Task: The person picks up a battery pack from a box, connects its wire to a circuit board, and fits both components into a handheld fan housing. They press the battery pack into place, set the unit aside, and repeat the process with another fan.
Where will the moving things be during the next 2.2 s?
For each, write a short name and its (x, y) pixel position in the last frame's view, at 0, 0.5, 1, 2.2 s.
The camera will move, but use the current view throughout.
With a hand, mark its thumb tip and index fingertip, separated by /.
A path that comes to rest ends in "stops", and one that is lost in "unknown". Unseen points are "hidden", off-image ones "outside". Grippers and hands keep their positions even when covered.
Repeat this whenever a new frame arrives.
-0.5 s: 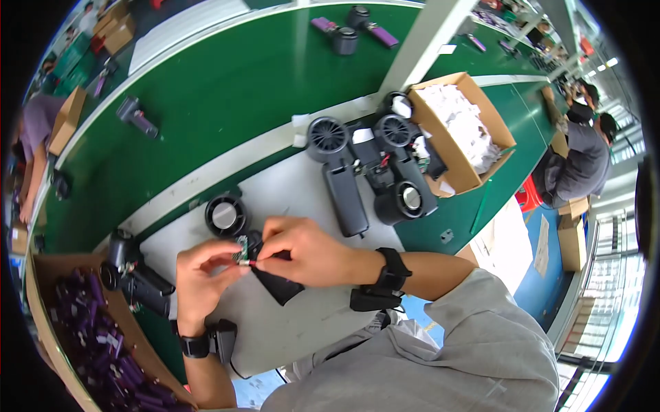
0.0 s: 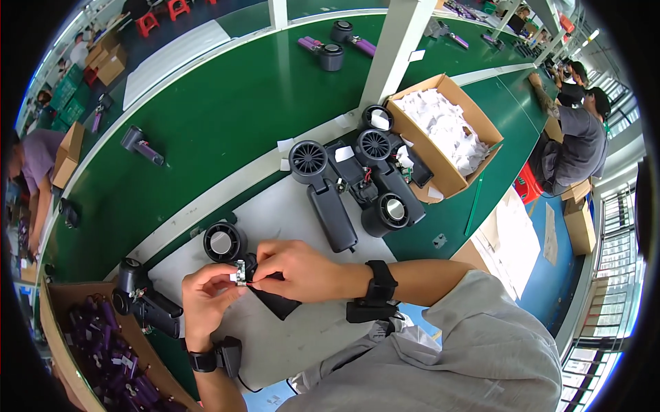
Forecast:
small green circuit board: (239, 273) (253, 276) (253, 270) (252, 266)
left hand: (243, 291)/(236, 270) (258, 286)/(248, 267) (257, 286)/(252, 264) (251, 281)/(248, 259)
right hand: (259, 287)/(256, 284) (270, 280)/(269, 275) (272, 279)/(271, 275) (267, 270)/(263, 260)

